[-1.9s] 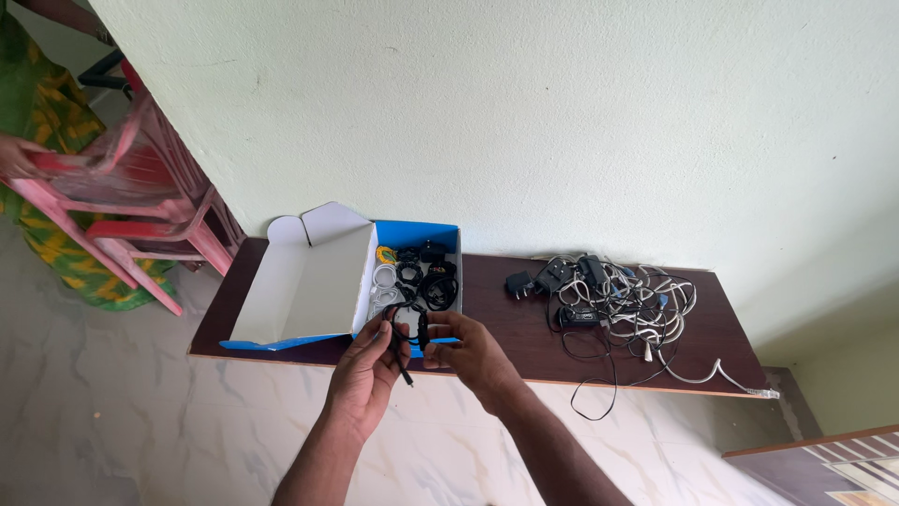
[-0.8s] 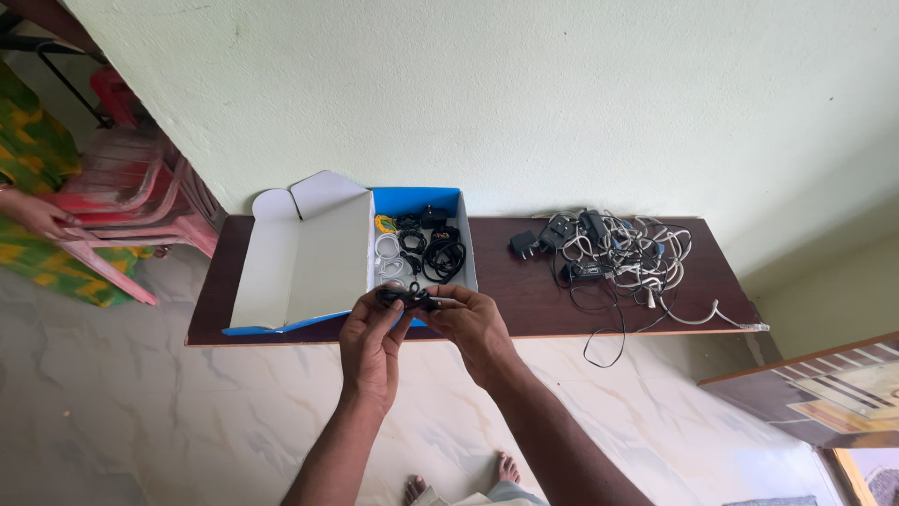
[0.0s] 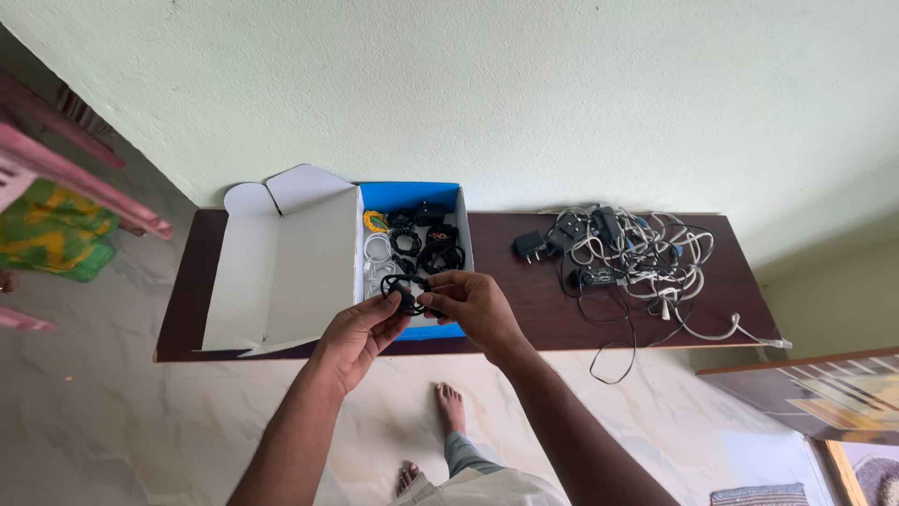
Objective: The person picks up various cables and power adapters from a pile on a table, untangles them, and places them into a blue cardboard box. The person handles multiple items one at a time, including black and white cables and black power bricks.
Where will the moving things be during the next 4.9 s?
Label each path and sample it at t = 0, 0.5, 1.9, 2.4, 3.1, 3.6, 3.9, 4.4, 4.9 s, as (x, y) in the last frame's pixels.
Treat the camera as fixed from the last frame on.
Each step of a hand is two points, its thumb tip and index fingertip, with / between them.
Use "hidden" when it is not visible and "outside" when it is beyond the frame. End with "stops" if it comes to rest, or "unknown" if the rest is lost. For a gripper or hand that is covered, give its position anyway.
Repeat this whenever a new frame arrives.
short coiled black cable: (406, 295) (403, 283) (450, 298) stops
black power adapter with cord: (530, 246) (530, 246) (526, 253) (532, 285) (556, 282) (586, 266) (560, 176) (491, 134) (658, 333)
left hand: (393, 296)/(402, 297) (395, 298)/(394, 293) (426, 257)/(430, 259) (477, 249)/(487, 249) (579, 293)/(593, 242) (623, 211)/(641, 235) (595, 136)/(617, 136) (514, 99)/(507, 80) (726, 357)/(730, 299)
right hand: (425, 295)/(425, 284) (425, 290)/(426, 278) (525, 250)/(521, 235) (549, 315)/(534, 292) (580, 277)/(579, 262) (667, 262)/(669, 240) (642, 282)/(640, 265) (760, 342)/(760, 335) outside/(898, 362)

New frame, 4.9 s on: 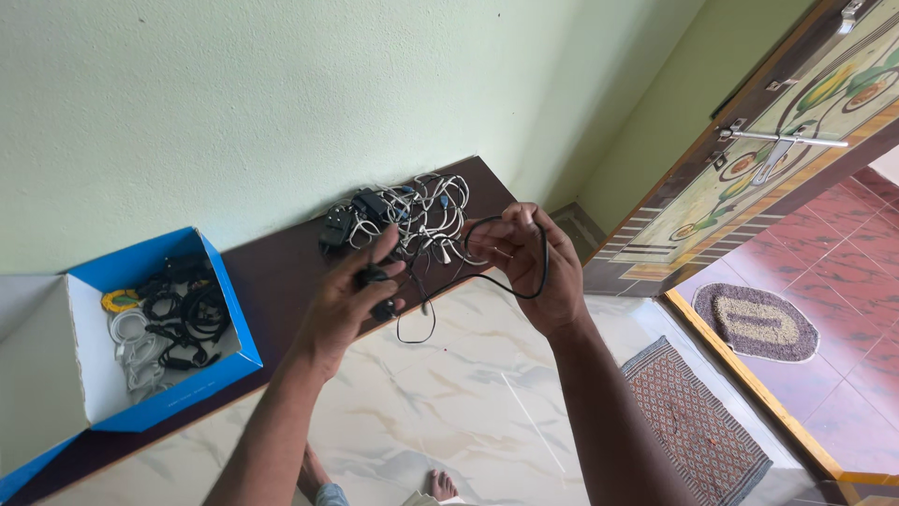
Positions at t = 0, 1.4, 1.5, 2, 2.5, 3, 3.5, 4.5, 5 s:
black power adapter with cord: (377, 288) (292, 282) (277, 282) (235, 285) (176, 261) (207, 270) (311, 283) (316, 286) (354, 337)
left hand: (392, 284)/(389, 229) (281, 252)/(292, 257) (258, 248)/(269, 256) (215, 251)/(226, 266) (150, 238)/(163, 243) (195, 236)/(206, 228) (304, 250)/(313, 248) (318, 265)/(313, 259) (356, 311)/(372, 306)
right hand: (529, 210)/(504, 218) (455, 293)/(380, 305) (425, 303)/(386, 308) (306, 361)/(329, 333) (368, 328)/(375, 336) (506, 281)/(511, 284) (384, 291)/(398, 230) (350, 310)/(351, 303) (382, 286)/(371, 278)

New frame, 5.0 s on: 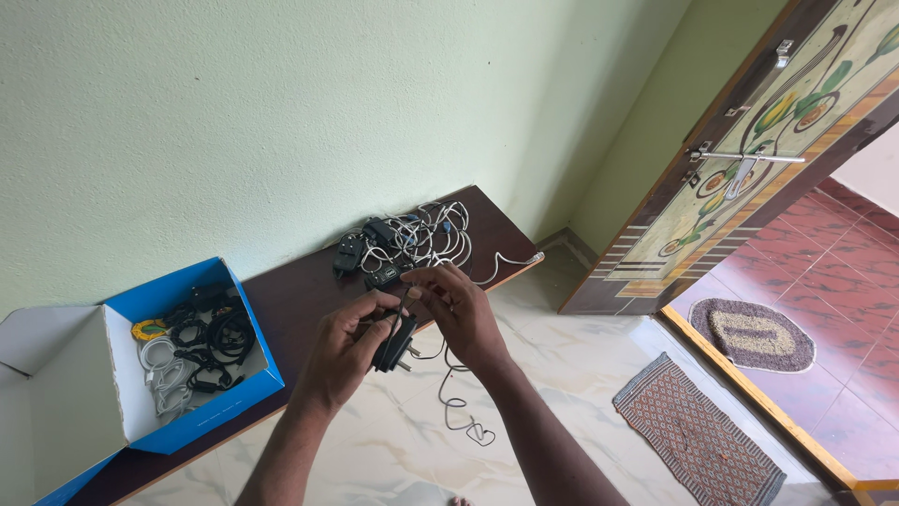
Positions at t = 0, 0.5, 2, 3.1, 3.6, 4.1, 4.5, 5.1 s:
black power adapter with cord: (391, 340) (349, 298) (338, 295) (396, 339) (358, 300) (341, 317) (386, 326) (315, 285)
left hand: (394, 315)/(406, 312) (327, 275)/(331, 280) (321, 270)/(318, 283) (389, 304)/(387, 322) (342, 273)/(342, 283) (341, 290)/(333, 299) (375, 294)/(374, 303) (307, 257)/(301, 265)
right hand: (415, 293)/(404, 287) (356, 364)/(354, 377) (355, 376)/(359, 390) (405, 302)/(397, 306) (372, 339)/(359, 370) (375, 314)/(372, 315) (393, 289)/(386, 290) (383, 322)/(389, 327)

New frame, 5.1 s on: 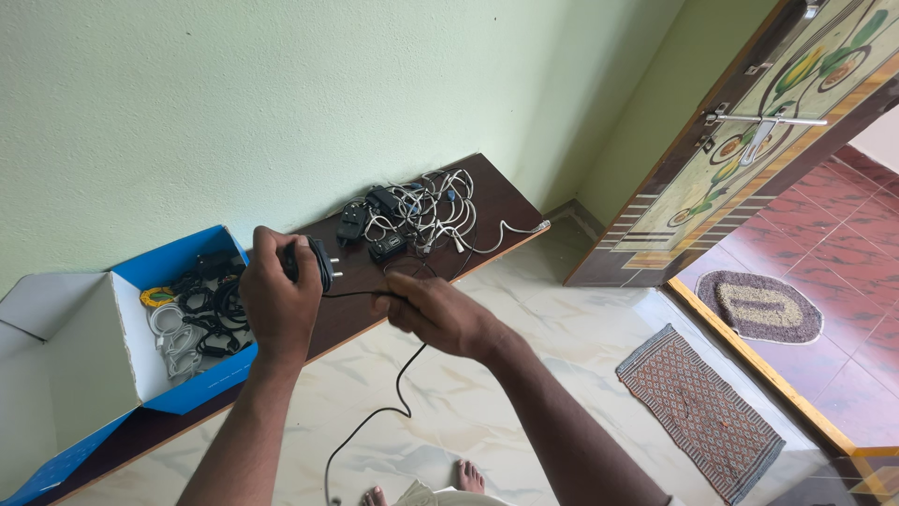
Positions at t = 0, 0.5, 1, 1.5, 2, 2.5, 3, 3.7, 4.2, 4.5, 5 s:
black power adapter with cord: (310, 266) (370, 291) (333, 264) (361, 299) (367, 293) (321, 261) (376, 300) (378, 293) (338, 273) (312, 283) (306, 290)
left hand: (302, 237)/(296, 246) (371, 260)/(366, 273) (318, 235)/(311, 252) (358, 272)/(353, 283) (351, 269)/(363, 267) (312, 245)/(318, 234) (376, 275)/(390, 264) (376, 274)/(381, 272) (308, 247)/(325, 264) (280, 268)/(319, 276) (278, 268)/(300, 292)
right hand: (381, 303)/(387, 308) (384, 251)/(386, 249) (365, 326)/(353, 318) (383, 267)/(386, 264) (386, 269)/(374, 279) (367, 317)/(376, 325) (389, 274)/(393, 260) (408, 250)/(393, 253) (373, 290)/(366, 283) (343, 328)/(338, 297) (328, 355)/(312, 330)

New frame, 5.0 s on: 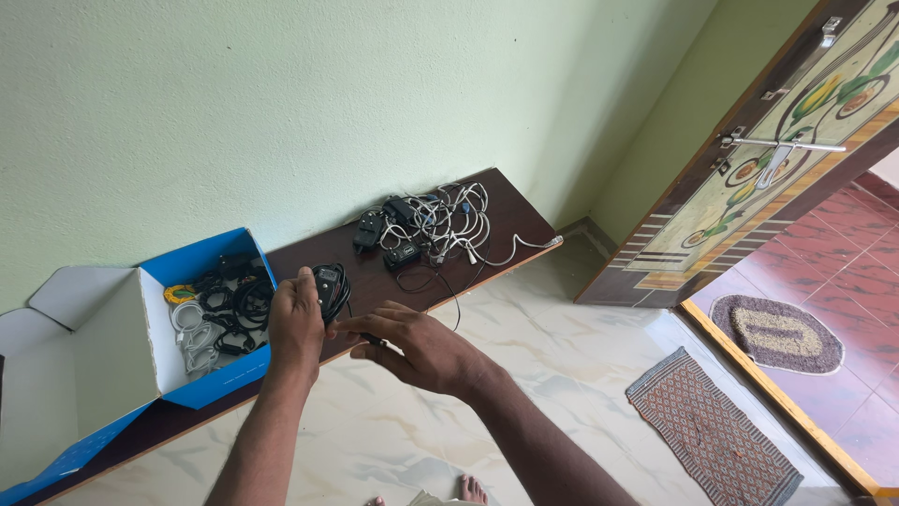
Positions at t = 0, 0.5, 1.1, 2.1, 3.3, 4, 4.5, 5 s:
black power adapter with cord: (329, 292) (359, 292) (353, 288) (351, 286) (369, 295) (356, 293) (354, 283) (364, 289)
left hand: (302, 271)/(321, 295) (347, 275)/(347, 290) (325, 266)/(346, 285) (324, 262)/(354, 281) (379, 270)/(380, 277) (365, 267)/(364, 271) (369, 260)/(364, 264) (368, 268)/(374, 274)
right hand: (348, 354)/(335, 330) (373, 294)/(389, 293) (381, 309)/(378, 274) (368, 308)/(366, 287) (384, 294)/(388, 295) (369, 317)/(376, 318) (387, 298)/(382, 292) (374, 311)/(396, 311)

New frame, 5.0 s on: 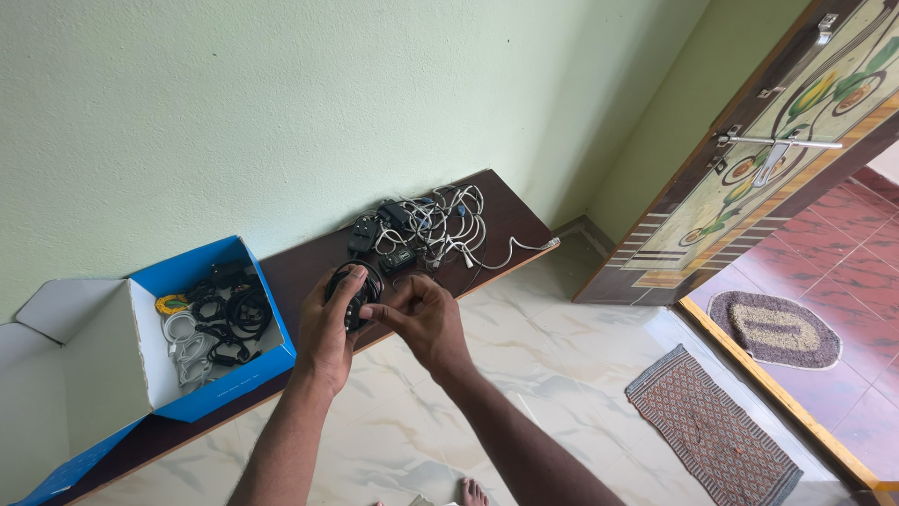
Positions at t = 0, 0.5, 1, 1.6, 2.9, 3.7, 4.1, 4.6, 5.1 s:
black power adapter with cord: (355, 294) (357, 300) (324, 294) (337, 294) (331, 293) (341, 286) (345, 280) (354, 279) (352, 289)
left hand: (358, 273)/(366, 278) (346, 267)/(368, 282) (292, 259)/(329, 265) (333, 260)/(342, 292) (310, 267)/(339, 268) (320, 261)/(350, 266) (334, 254)/(356, 254) (358, 259)/(371, 252) (321, 262)/(358, 258)
right hand: (366, 316)/(389, 315) (370, 324)/(365, 307) (396, 300)/(393, 305) (375, 312)/(356, 290) (351, 312)/(344, 301) (361, 303)/(366, 299) (358, 305)/(361, 275) (384, 282)/(379, 275) (386, 284)/(364, 271)

